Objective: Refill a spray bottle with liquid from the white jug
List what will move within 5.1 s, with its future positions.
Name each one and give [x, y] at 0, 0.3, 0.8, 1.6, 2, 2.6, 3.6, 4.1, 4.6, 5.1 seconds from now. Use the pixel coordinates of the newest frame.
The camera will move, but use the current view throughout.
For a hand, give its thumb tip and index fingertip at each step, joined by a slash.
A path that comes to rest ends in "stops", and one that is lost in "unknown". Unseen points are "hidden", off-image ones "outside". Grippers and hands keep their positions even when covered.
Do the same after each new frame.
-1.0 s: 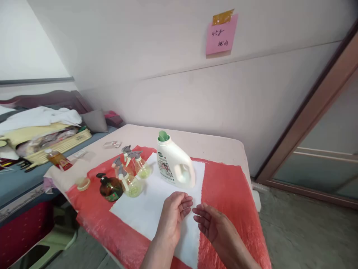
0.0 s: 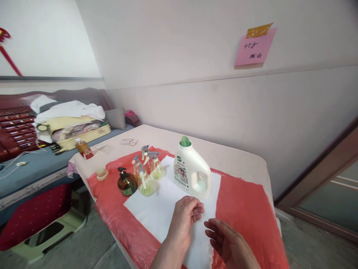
clear yellow ribbed spray bottle: [147, 186] [147, 186] [147, 186] [147, 186] [147, 186] [147, 186] [153, 196] [200, 218] [197, 227] [200, 246]
grey trigger spray head with tube: [142, 171] [142, 171] [142, 171] [142, 171] [142, 171] [142, 171] [147, 173] [176, 176] [171, 184] [180, 187]
left hand: [197, 199]/[198, 203] [198, 200]/[199, 204] [163, 188]/[175, 209] [168, 186]/[174, 216] [170, 185]/[175, 212] [174, 183]/[179, 207] [148, 176]/[147, 182] [170, 182]/[174, 187] [178, 185]/[186, 186] [186, 189]/[192, 193]
right hand: [216, 218]/[210, 220] [218, 217]/[213, 219] [225, 217]/[211, 240] [239, 217]/[237, 257] [234, 216]/[227, 249] [229, 211]/[228, 243] [230, 215]/[232, 244] [218, 216]/[202, 215] [212, 221]/[199, 224] [216, 236]/[201, 218]

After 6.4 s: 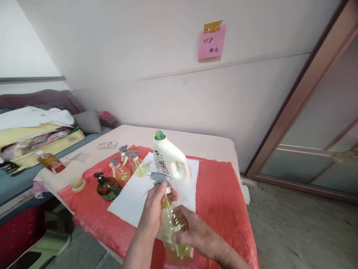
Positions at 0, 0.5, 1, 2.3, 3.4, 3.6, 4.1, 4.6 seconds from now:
white detergent jug with green spout: [170, 158] [170, 158] [170, 158] [219, 182] [215, 180] stops
clear yellow ribbed spray bottle: [175, 228] [176, 203] [161, 203] stops
grey trigger spray head with tube: [160, 179] [101, 194] [109, 189] [115, 187] stops
left hand: [164, 181]/[169, 185] [104, 188]/[112, 186] [112, 184]/[118, 183] [119, 181]/[123, 181] [120, 181]/[126, 181] stops
right hand: [175, 238]/[170, 218] [171, 212]/[178, 194] [166, 204]/[176, 187] [200, 190]/[195, 164] [203, 185]/[191, 165] [203, 184]/[190, 165] [206, 184]/[190, 168] [206, 183]/[189, 167]

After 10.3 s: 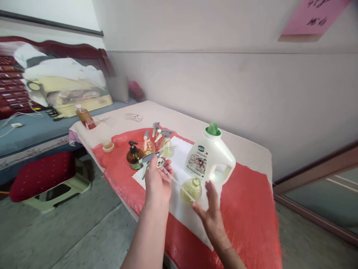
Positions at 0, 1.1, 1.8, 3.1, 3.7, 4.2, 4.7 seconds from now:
clear yellow ribbed spray bottle: [191, 191] [209, 205] [225, 204] [216, 200] [215, 200] [218, 203] [249, 206]
grey trigger spray head with tube: [153, 159] [184, 160] [206, 169] [184, 165] [184, 165] [203, 166] [275, 186]
left hand: [157, 156]/[161, 157] [191, 161]/[191, 162] [210, 171]/[215, 174] [191, 163]/[192, 165] [191, 163]/[191, 166] [208, 168]/[208, 172] [237, 190]/[228, 178]
right hand: [197, 198]/[212, 181] [213, 222]/[217, 193] [219, 217]/[225, 190] [238, 204]/[215, 195] [235, 209]/[218, 193] [223, 221]/[225, 191] [247, 210]/[252, 192]

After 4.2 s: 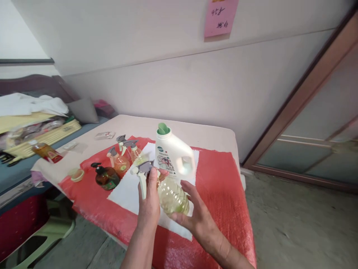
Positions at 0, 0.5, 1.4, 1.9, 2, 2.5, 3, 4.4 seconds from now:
clear yellow ribbed spray bottle: [172, 197] [202, 188] [204, 150] stops
grey trigger spray head with tube: [145, 169] [210, 165] [207, 136] stops
clear yellow spray bottle with grey trigger: [137, 154] [137, 154] [137, 154] [137, 154] [137, 154] [158, 168] [171, 199] [163, 204]
left hand: [154, 169]/[160, 171] [182, 179]/[179, 170] [156, 168]/[159, 172] unknown
right hand: [174, 212]/[181, 183] [200, 193]/[204, 175] [207, 167]/[218, 158] unknown

